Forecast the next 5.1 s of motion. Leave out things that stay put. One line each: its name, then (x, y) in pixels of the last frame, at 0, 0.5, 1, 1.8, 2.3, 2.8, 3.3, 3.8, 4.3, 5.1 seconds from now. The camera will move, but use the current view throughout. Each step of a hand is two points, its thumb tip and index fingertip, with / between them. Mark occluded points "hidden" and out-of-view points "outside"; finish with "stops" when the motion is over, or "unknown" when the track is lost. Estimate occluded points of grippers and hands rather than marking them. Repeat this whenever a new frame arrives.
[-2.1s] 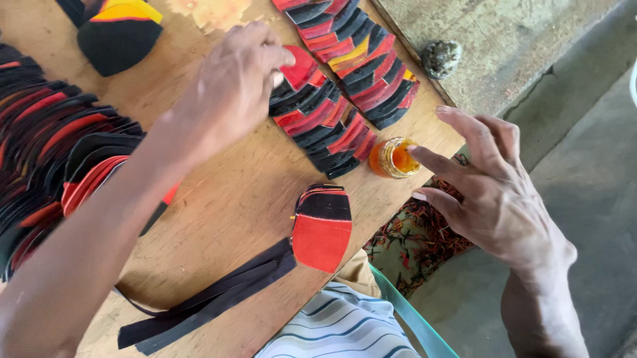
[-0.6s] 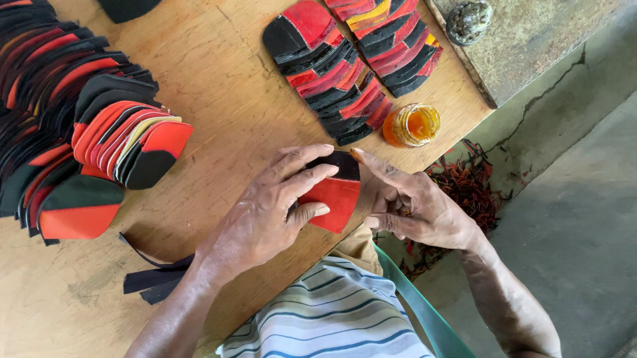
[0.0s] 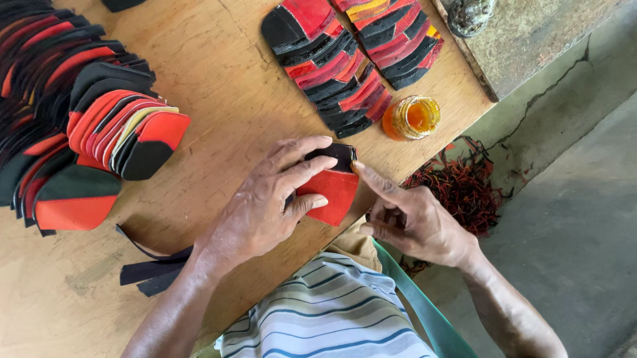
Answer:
red leather piece with black end: (333, 186) (333, 186) (333, 186) (333, 186) (333, 186) (329, 199) (324, 181) (294, 2) (294, 11) (284, 11)
left hand: (321, 203)/(331, 162) (320, 201)/(330, 161) (319, 200)/(329, 159) (320, 200)/(330, 159) (319, 194)/(328, 158) (300, 194)/(320, 182) (319, 189)/(331, 169) (295, 13)/outside (288, 22)/(290, 2) (328, 135)/(337, 104)
right hand: (369, 233)/(360, 160) (361, 241)/(347, 203) (363, 243)/(339, 218) (369, 209)/(355, 148) (367, 226)/(355, 166) (391, 222)/(397, 189) (377, 196)/(374, 141) (409, 107)/(456, 20) (425, 106)/(483, 32) (425, 156)/(424, 111)

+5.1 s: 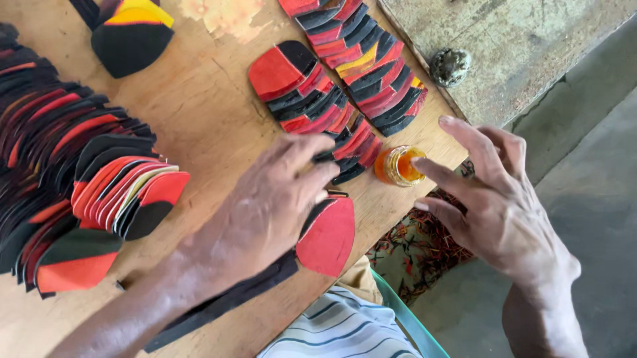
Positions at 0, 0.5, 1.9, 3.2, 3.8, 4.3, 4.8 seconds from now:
left hand: (326, 200)/(333, 171) (319, 295)/(331, 219) (324, 257)/(336, 213) (321, 251)/(327, 209) stops
right hand: (421, 210)/(417, 170) (425, 209)/(424, 177) (368, 267)/(355, 200) (371, 287)/(367, 248) (359, 259)/(352, 198) (361, 262)/(351, 193) (364, 286)/(357, 217)

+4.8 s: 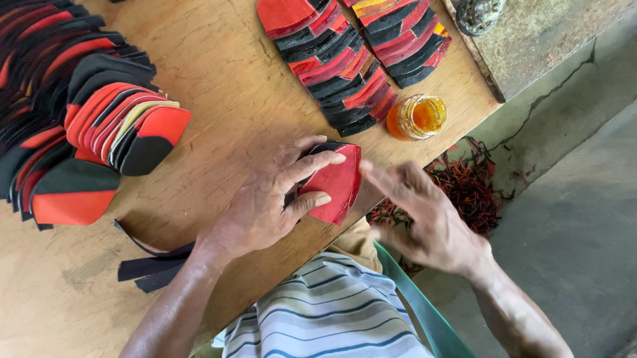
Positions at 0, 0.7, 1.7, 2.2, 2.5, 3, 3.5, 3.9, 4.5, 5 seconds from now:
pink-red leather piece with black edge: (333, 183) (333, 183) (333, 183) (337, 207) (328, 155) outside outside (282, 3) stops
left hand: (327, 199)/(337, 155) (325, 201)/(337, 156) (326, 199)/(328, 136) (328, 210)/(334, 190) (310, 164)/(325, 106) outside outside (340, 76)/(362, 38) (327, 240)/(341, 174) (326, 239)/(335, 170)
right hand: (368, 239)/(368, 165) (348, 261)/(335, 218) (380, 246)/(378, 203) (384, 191)/(371, 140) (389, 175)/(402, 119) (447, 116)/(492, 40) (474, 111)/(536, 36) (443, 162)/(444, 115) (423, 161)/(423, 123) (495, 177)/(529, 145)

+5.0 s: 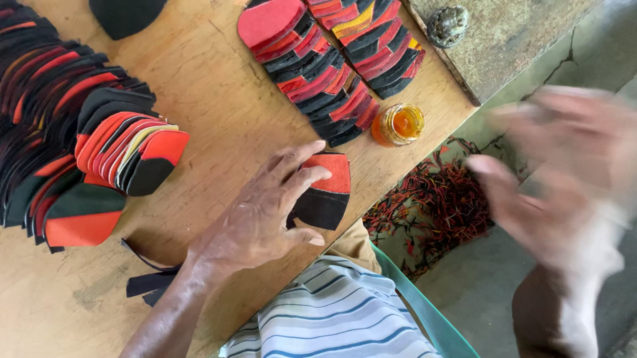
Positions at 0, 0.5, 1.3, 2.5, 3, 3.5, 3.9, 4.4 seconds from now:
half orange-red, half black leather piece: (325, 191) (325, 191) (325, 191) (325, 191) (325, 191) (327, 192) (326, 207) (285, 51)
left hand: (321, 239)/(324, 174) (319, 211)/(329, 170) (316, 206)/(326, 167) (313, 208)/(326, 168) (316, 208)/(327, 168) (306, 205)/(315, 175) (316, 212)/(324, 197) (268, 70)/(276, 5)
right hand: (473, 169)/(498, 136) (362, 223)/(351, 149) (358, 250)/(348, 186) (361, 222)/(363, 153) (361, 227)/(348, 171) (381, 225)/(390, 190) (368, 196)/(349, 143) (394, 160)/(411, 97)

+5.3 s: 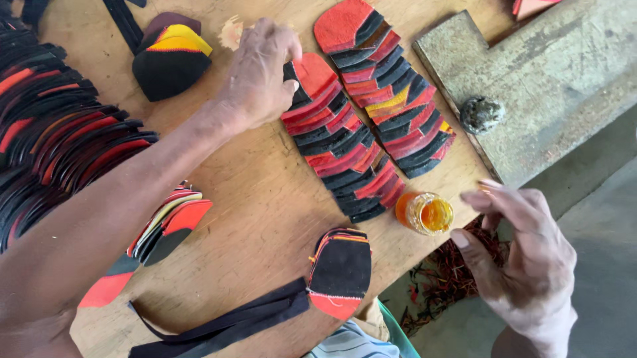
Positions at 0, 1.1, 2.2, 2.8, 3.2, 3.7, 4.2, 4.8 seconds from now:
half orange-red, half black leather piece: (302, 83) (295, 96) stops
left hand: (289, 82)/(293, 61) (327, 309)/(341, 277) (322, 304)/(348, 269) (323, 301)/(347, 266) stops
right hand: (454, 234)/(486, 187) (480, 275)/(498, 253) (375, 320)/(370, 257) (361, 340)/(353, 308) (365, 331)/(350, 308) (407, 294)/(382, 260) (402, 296)/(369, 269) (389, 332)/(365, 310)

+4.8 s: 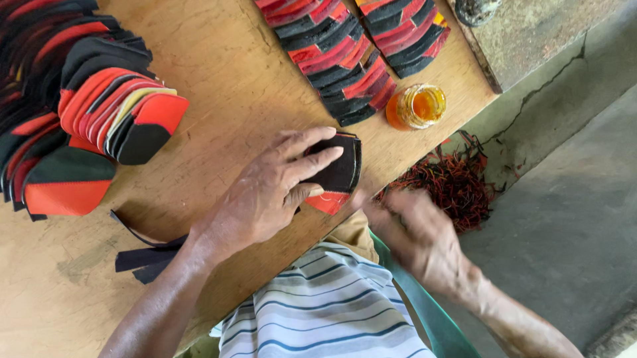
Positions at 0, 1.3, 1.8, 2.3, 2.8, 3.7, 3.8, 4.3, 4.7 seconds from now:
black leather piece with red tip: (335, 174) (322, 135) outside outside outside stops
left hand: (315, 192)/(340, 151) (323, 146)/(323, 86) outside outside outside (328, 169)/(343, 119) (323, 173)/(336, 122) (324, 186)/(329, 131) (325, 190)/(327, 135)
right hand: (382, 228)/(358, 197) (399, 167)/(418, 113) (431, 131)/(481, 65) (445, 122)/(505, 57) (439, 146)/(488, 84) (409, 187)/(460, 130) (407, 188)/(454, 132) (410, 183)/(457, 122) (395, 191)/(411, 133)

